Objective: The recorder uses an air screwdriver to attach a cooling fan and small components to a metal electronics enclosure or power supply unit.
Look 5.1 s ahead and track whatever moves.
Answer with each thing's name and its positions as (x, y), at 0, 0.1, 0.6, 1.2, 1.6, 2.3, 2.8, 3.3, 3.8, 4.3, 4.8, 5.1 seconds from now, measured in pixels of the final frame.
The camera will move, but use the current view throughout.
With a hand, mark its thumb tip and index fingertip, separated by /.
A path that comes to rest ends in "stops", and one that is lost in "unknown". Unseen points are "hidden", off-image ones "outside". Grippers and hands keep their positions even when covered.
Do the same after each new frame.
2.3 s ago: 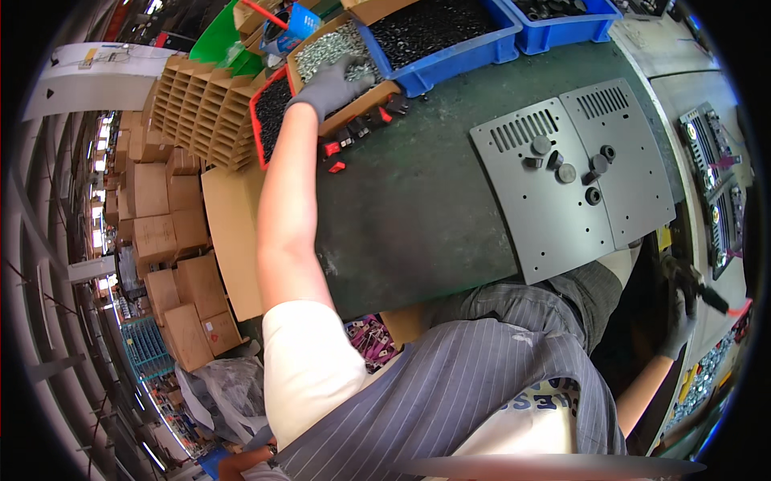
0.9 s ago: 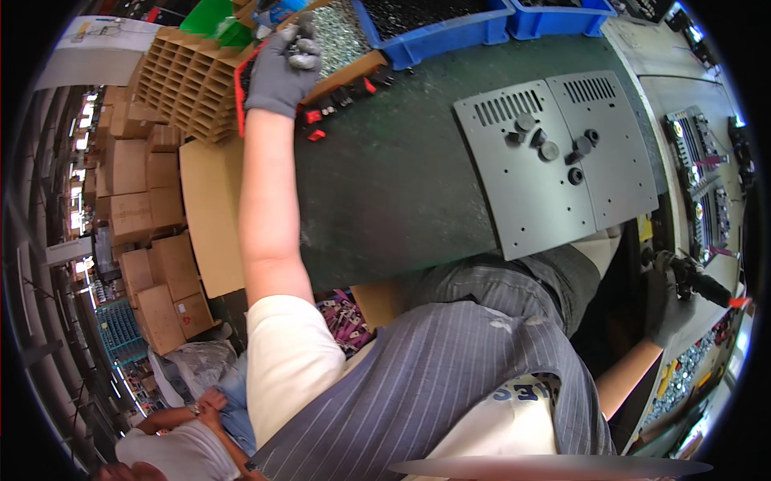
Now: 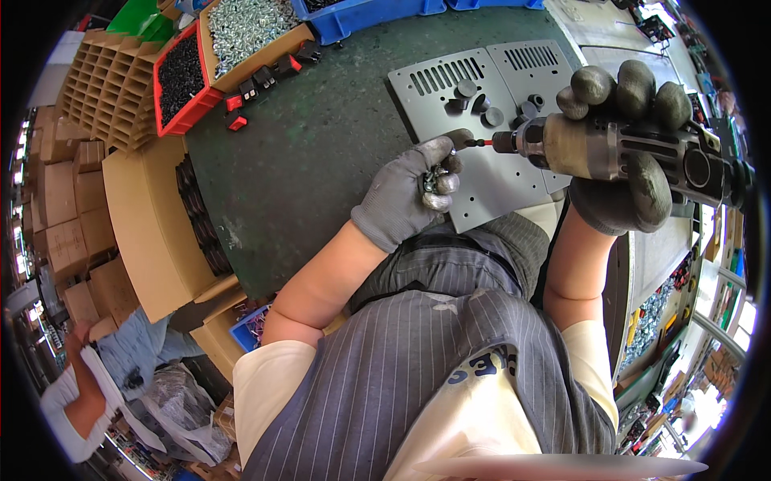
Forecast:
air screwdriver: (620, 153) (616, 156) (609, 194) (620, 208) (622, 188) (626, 124) (575, 47) outside outside (597, 73) (639, 151) (639, 169)
handful of silver screws: (431, 182) (433, 185) (435, 186) (446, 202) (448, 207) hidden hidden hidden hidden (365, 93) (431, 179) (448, 184)
black rubber foot: (455, 106) (455, 106) (455, 106) (455, 106) (455, 106) (456, 99) (394, 69) (410, 84) stops
left hand: (437, 141)/(461, 140) (440, 142)/(466, 142) (444, 145)/(471, 147) (464, 168)/(491, 176) (466, 171)/(495, 182) (450, 112)/(439, 96) (401, 80)/(394, 58) (422, 97)/(413, 78) (418, 96)/(405, 79) (373, 61)/(388, 61) (442, 134)/(469, 137) (466, 142)/(491, 150)
right hand: (649, 187)/(669, 100) (643, 194)/(666, 106) (637, 234)/(672, 169) (647, 266)/(682, 201) (652, 262)/(657, 154) (662, 132)/(635, 77) (591, 47)/outside outside (393, 24)/outside (627, 88)/outside (638, 166)/(632, 90) (637, 191)/(639, 110)

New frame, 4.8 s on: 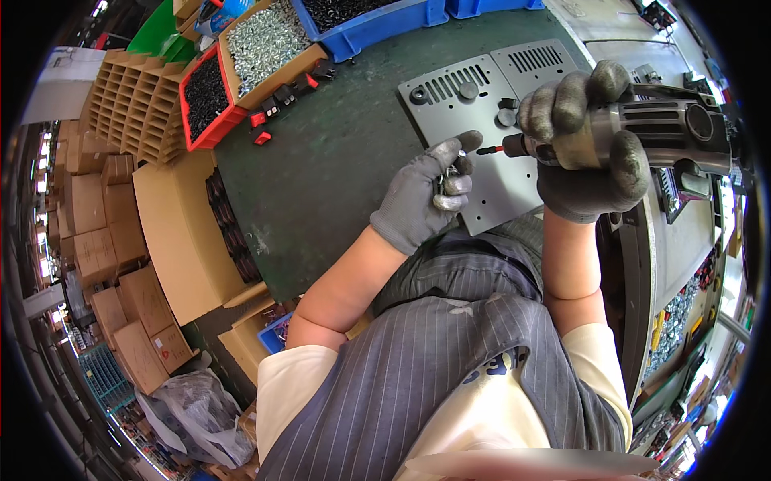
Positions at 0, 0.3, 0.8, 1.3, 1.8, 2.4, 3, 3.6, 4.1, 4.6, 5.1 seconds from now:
air screwdriver: (626, 135) (628, 152) (643, 154) (635, 112) (608, 46) outside (594, 26) (657, 153) (666, 157) (654, 118) (622, 38)
handful of silver screws: (442, 184) (458, 188) (479, 186) hidden hidden hidden (449, 121) (487, 180) (502, 184) hidden hidden
black rubber foot: (467, 91) (467, 91) (467, 91) (466, 93) (467, 70) (489, 70) stops
black rubber foot: (507, 105) (507, 105) (507, 105) (507, 105) (507, 105) (507, 105) (507, 105) (507, 105) (507, 105) (503, 86) (514, 82)
left hand: (450, 140)/(476, 141) (471, 146)/(497, 152) (500, 143)/(522, 155) (479, 106)/(469, 85) (465, 77)/(455, 62) (479, 66)/(476, 53) (460, 89)/(475, 90) (500, 131)/(515, 174) (516, 140)/(521, 180) (513, 80)/(503, 73) (510, 87)/(503, 72)
right hand: (628, 149)/(612, 74) (630, 176)/(620, 92) (666, 182)/(643, 107) (657, 114)/(624, 69) (599, 43)/(582, 15) (484, 6)/outside (581, 26)/outside (661, 169)/(657, 91) (682, 178)/(662, 112) (663, 127)/(646, 78) (609, 35)/(599, 14)

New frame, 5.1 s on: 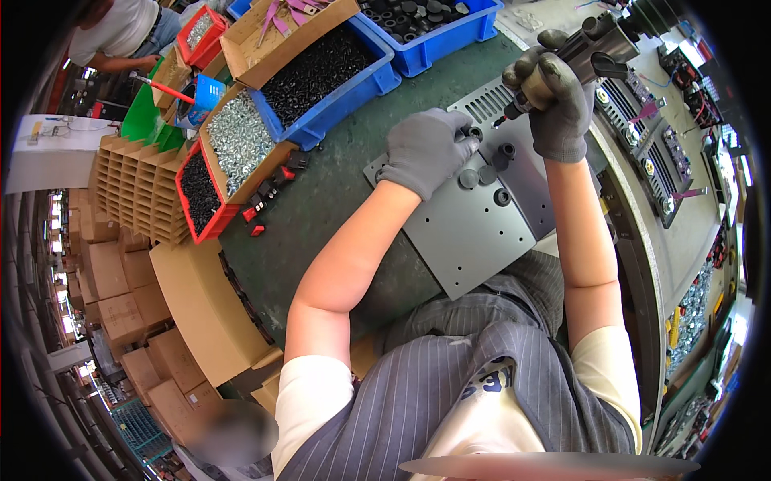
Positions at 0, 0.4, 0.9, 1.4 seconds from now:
air screwdriver: (572, 60) (512, 39) (478, 34) (571, 104)
handful of silver screws: hidden hidden (413, 154) (413, 205)
black rubber foot: (475, 133) (470, 112) stops
left hand: (471, 142)/(463, 125) (468, 124)/(458, 112) (416, 123)/(427, 118) (417, 170)/(427, 159)
right hand: (555, 66)/(544, 38) (492, 40)/(487, 21) (454, 48)/(449, 32) (571, 112)/(533, 51)

